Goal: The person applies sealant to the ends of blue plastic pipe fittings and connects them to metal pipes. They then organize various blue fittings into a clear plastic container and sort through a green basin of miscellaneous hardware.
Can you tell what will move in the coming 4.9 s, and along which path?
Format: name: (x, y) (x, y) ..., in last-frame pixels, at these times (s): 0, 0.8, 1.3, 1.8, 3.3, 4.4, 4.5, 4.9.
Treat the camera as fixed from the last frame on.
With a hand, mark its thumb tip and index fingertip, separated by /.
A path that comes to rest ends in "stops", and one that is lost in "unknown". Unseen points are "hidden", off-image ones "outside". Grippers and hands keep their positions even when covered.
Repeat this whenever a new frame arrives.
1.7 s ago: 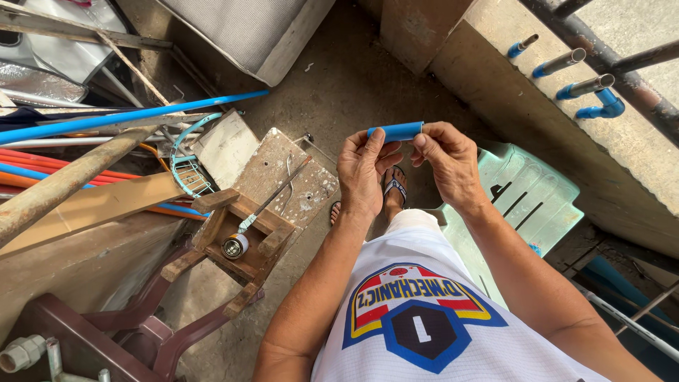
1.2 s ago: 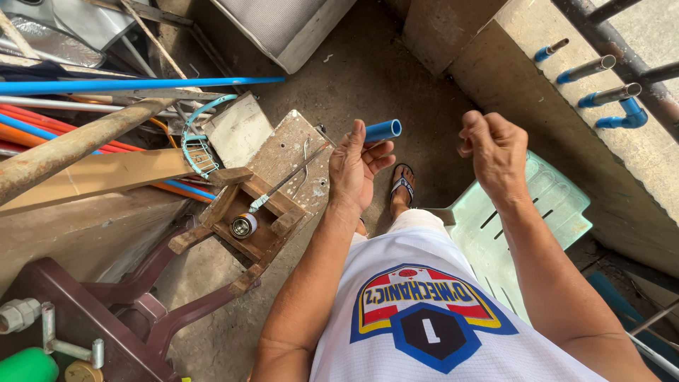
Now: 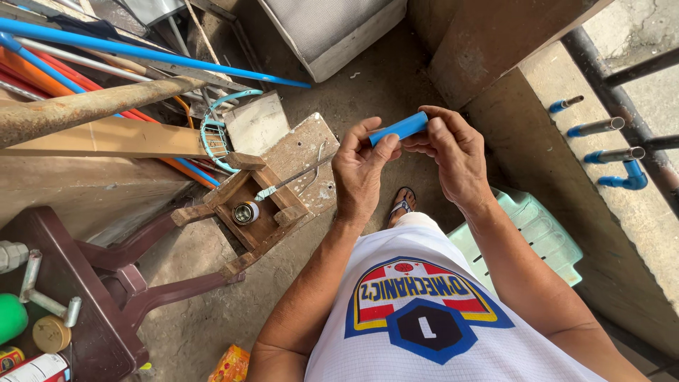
short blue plastic pipe: (399, 129) (360, 114) (327, 104) (342, 91) (397, 73) (415, 81) (414, 75) (414, 81)
left hand: (391, 138)/(383, 121) (371, 120)/(360, 107) (332, 107)/(318, 83) (344, 91)/(358, 83) (402, 83)/(395, 46) (418, 79)/(414, 55) (424, 65)/(417, 42) (418, 88)/(409, 67)
right hand: (437, 121)/(421, 112) (367, 93)/(360, 98) (340, 94)/(337, 97) (358, 81)/(350, 85) (417, 63)/(407, 69) (421, 67)/(417, 81) (422, 64)/(418, 78) (424, 74)/(417, 84)

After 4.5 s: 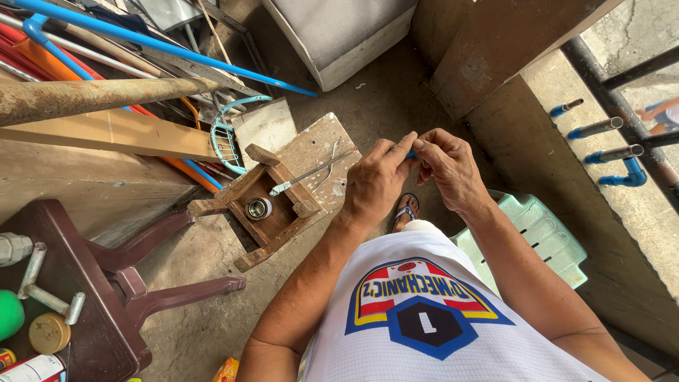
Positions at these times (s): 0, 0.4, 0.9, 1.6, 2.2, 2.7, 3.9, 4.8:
short blue plastic pipe: (411, 154) (410, 154) (414, 161) (368, 144) (359, 162) (314, 203) (290, 184) (290, 177)
hacksaw blade with cloth-wrapped tip: (313, 171) (313, 171) (313, 171) (313, 171) (313, 171) (311, 104) (273, 114) (271, 111)
left hand: (421, 154)/(415, 126) (414, 165)/(405, 141) (419, 171)/(412, 141) (365, 147)/(355, 126) (358, 171)/(351, 154) (320, 202)/(316, 202) (295, 184)/(298, 187) (293, 179)/(296, 179)
right hand: (418, 141)/(414, 151) (419, 148)/(413, 154) (419, 141)/(416, 155) (387, 139)/(384, 145) (352, 144)/(363, 157) (334, 124)/(328, 117) (286, 150)/(278, 154) (281, 146)/(285, 145)

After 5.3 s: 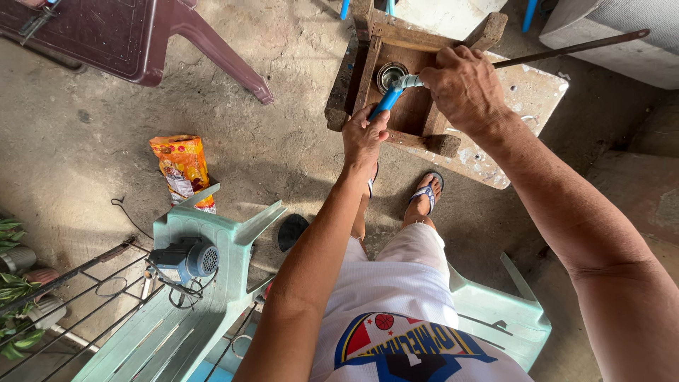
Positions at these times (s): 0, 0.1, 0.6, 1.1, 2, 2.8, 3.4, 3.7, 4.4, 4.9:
hacksaw blade with cloth-wrapped tip: (515, 62) (512, 57) (508, 59) (462, 52) (497, 92) (501, 94) (504, 106) (499, 111) (496, 119) (461, 74)
right hand: (434, 75)/(433, 83) (430, 75)/(428, 81) (439, 80)/(431, 79) (414, 79)/(419, 78) (423, 86)/(424, 85) (427, 90)/(427, 82) (432, 88)/(434, 87) (432, 93)/(433, 90) (439, 91)/(442, 96) (415, 85)/(422, 86)

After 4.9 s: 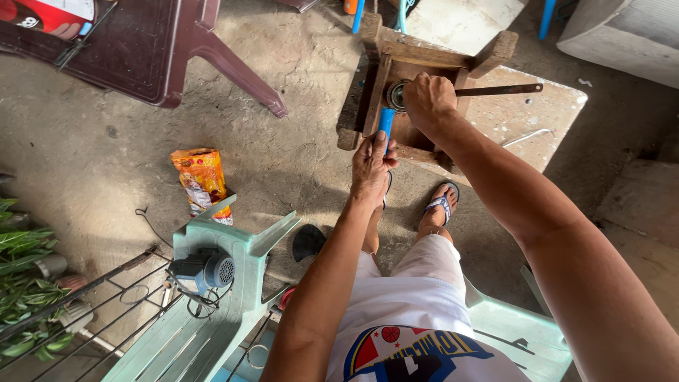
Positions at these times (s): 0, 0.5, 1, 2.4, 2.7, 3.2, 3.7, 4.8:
short blue plastic pipe: (385, 126) (383, 124) (390, 124) (411, 127) (409, 124) (407, 127) (438, 127) (472, 146)
hacksaw blade with cloth-wrapped tip: (467, 92) (505, 109) (500, 125) (462, 119) (460, 125) (458, 126) (485, 125) (524, 158)
left hand: (381, 136)/(389, 134) (396, 133)/(394, 129) (403, 137)/(395, 128) (407, 143)/(393, 136) (399, 142)/(387, 132) (398, 147)/(387, 134) (414, 148)/(411, 126) (429, 157)/(428, 148)
right hand: (422, 103)/(429, 103) (435, 98)/(437, 102) (428, 114)/(426, 111) (454, 120)/(452, 116) (451, 125)/(450, 121) (450, 125)/(449, 123) (479, 125)/(473, 122) (520, 155)/(516, 152)

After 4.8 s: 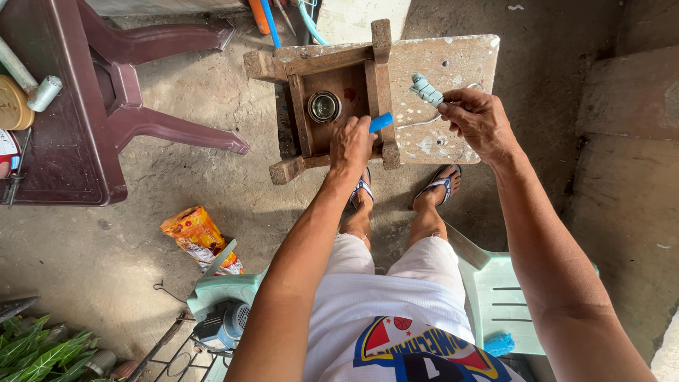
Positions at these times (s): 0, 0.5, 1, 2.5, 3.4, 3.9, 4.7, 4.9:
short blue plastic pipe: (379, 124) (382, 136) (455, 102) stops
hacksaw blade with cloth-wrapped tip: (447, 106) (445, 107) (452, 109) (512, 260) (546, 262) (642, 194) outside outside
small metal pipe with blue socket fitting: hidden hidden hidden (603, 180) (595, 191) (546, 106) (381, 109) (371, 105)
left hand: (372, 136)/(368, 128) (377, 153)/(370, 130) (359, 164)/(343, 136) (638, 167)/(589, 175) (590, 199)/(575, 192) (528, 130)/(522, 118) (386, 130)/(375, 121) (374, 124)/(363, 115)
right hand: (439, 106)/(438, 103) (438, 107)/(436, 103) (445, 110)/(442, 107) (514, 263)/(508, 254) (549, 264)/(544, 255) (612, 165)/(620, 153) (399, 33)/(409, 34) (402, 38)/(412, 38)

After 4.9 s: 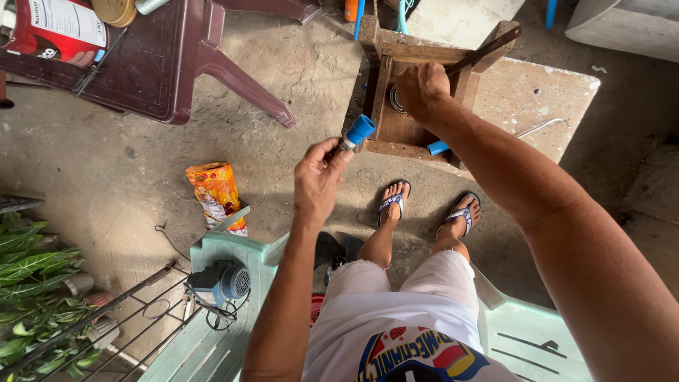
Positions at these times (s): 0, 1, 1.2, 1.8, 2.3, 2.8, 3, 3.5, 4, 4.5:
hacksaw blade with cloth-wrapped tip: (458, 65) (522, 136) (527, 140) (550, 141) (548, 155) (534, 157) (536, 159) (530, 123) (485, 106) (540, 152)
small metal pipe with blue socket fitting: (354, 136) (370, 132) (373, 135) (377, 138) (382, 143) (382, 144) (380, 149) (367, 144) (364, 143) (374, 138)
left hand: (349, 153)/(346, 142) (357, 143)/(364, 134) (357, 148)/(367, 139) (360, 150)/(367, 137) (363, 149)/(368, 137) (367, 154)/(370, 158) (368, 162)/(371, 153) (353, 156)/(357, 145) (350, 155)/(354, 142) (359, 147)/(364, 137)
right hand: (415, 88)/(424, 90) (431, 132)/(429, 125) (429, 135)/(429, 130) (441, 132)/(435, 131) (435, 147)/(439, 151) (427, 148)/(428, 141) (430, 150)/(430, 146) (463, 123)/(462, 139) (435, 122)/(440, 124) (443, 143)/(444, 142)

